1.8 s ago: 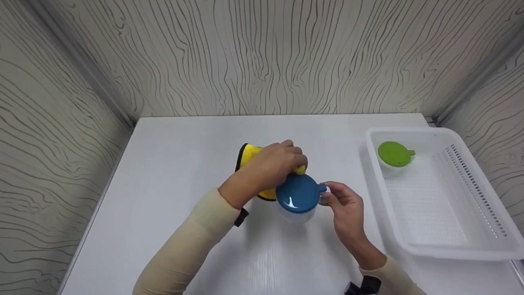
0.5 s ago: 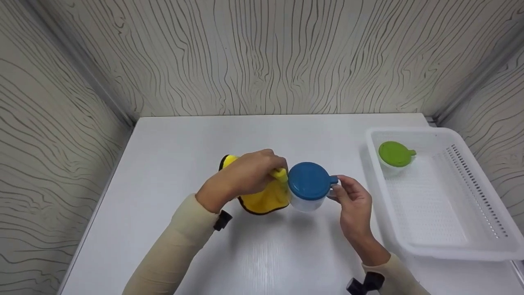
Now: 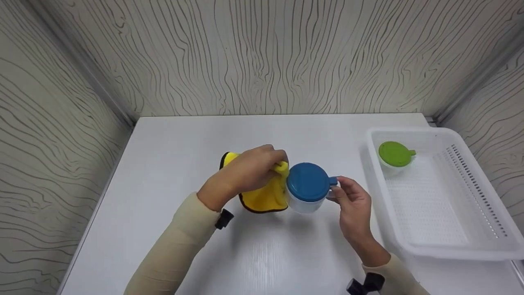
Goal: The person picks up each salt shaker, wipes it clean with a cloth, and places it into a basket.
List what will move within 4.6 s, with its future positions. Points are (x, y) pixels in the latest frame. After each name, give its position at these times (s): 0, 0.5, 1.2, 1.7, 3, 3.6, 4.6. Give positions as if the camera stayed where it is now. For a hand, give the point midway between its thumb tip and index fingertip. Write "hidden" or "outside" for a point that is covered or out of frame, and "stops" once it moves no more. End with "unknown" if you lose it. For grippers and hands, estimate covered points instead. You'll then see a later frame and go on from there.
salt shaker with blue lid: (308, 186) (304, 191) (300, 194) (296, 197) (296, 198) (301, 196) (310, 186)
yellow cloth with dark trim: (260, 193) (260, 186) (252, 156) (263, 151) (264, 152) (269, 185) (262, 197)
left hand: (288, 179) (293, 174) (306, 173) (319, 176) (320, 182) (299, 177) (289, 188)
right hand: (337, 189) (334, 192) (329, 193) (326, 194) (326, 194) (331, 193) (340, 186)

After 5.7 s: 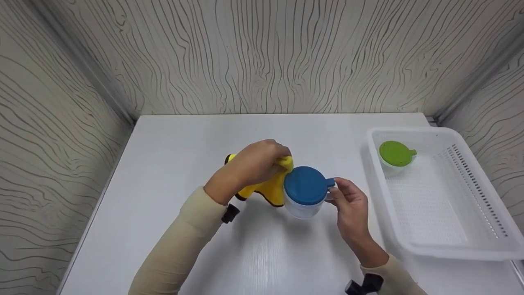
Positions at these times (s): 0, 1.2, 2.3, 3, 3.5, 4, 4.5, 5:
salt shaker with blue lid: (305, 191) (297, 195) (301, 194) (308, 192) (311, 188) (314, 184) stops
yellow cloth with dark trim: (265, 188) (270, 149) (258, 150) (274, 182) (273, 184) (275, 186) (268, 191) (266, 186)
left hand: (294, 175) (326, 176) (314, 174) (303, 173) (299, 173) (297, 173) (296, 177) (300, 174)
right hand: (334, 190) (327, 192) (330, 193) (337, 190) (341, 188) (345, 185) stops

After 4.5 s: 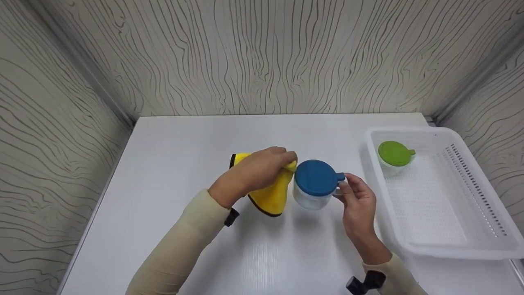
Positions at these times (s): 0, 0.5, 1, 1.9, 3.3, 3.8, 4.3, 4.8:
salt shaker with blue lid: (314, 184) (314, 185) (311, 187) (311, 207) (307, 196) (306, 194) (308, 191) (310, 211)
yellow cloth with dark trim: (268, 192) (265, 186) (268, 189) (286, 206) (280, 165) (266, 153) (268, 168) (283, 193)
left hand: (295, 177) (299, 174) (304, 177) (334, 199) (323, 178) (311, 166) (313, 173) (331, 202)
right hand: (346, 185) (345, 186) (341, 188) (335, 189) stops

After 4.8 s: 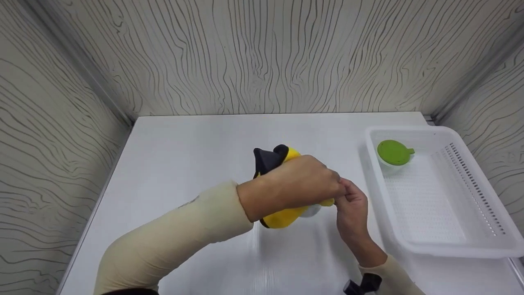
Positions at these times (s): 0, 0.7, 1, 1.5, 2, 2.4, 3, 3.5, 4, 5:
salt shaker with blue lid: (309, 211) (308, 211) (307, 205) (306, 197) (305, 195) (305, 194) (309, 204) (311, 213) (307, 202) (306, 198)
yellow cloth with dark trim: (282, 193) (283, 177) (283, 173) (276, 162) (264, 152) (263, 164) (277, 179) (284, 193) (281, 177) (257, 175)
left hand: (330, 201) (330, 199) (327, 192) (318, 176) (310, 166) (306, 166) (321, 193) (330, 200) (324, 190) (294, 170)

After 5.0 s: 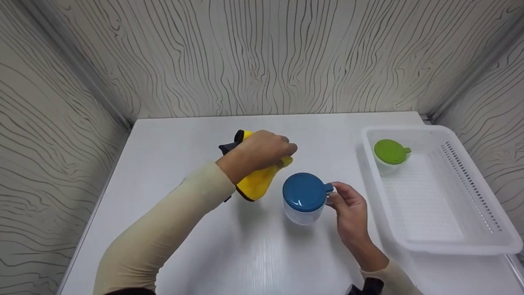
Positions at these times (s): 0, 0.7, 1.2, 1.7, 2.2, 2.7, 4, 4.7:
salt shaker with blue lid: (304, 197) (308, 196) (314, 196) (319, 196) (325, 192) (356, 176) (407, 174) (400, 183)
yellow cloth with dark trim: (255, 175) (218, 194) (182, 210) (157, 233) (160, 234) stops
left hand: (292, 170) (249, 182) (207, 195) (173, 213) stops
right hand: (333, 195) (338, 195) (343, 195) (348, 195) (355, 189) (387, 175) (436, 171) (425, 182)

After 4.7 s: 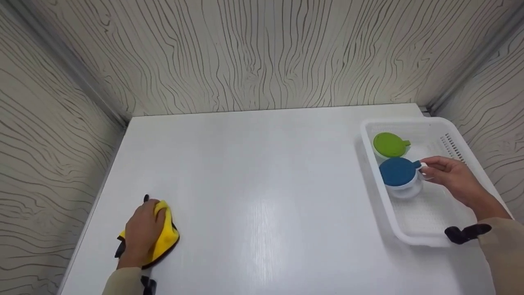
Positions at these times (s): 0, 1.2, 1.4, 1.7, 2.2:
right hand: (425, 175) (426, 181) (427, 183) (422, 187) (426, 190)

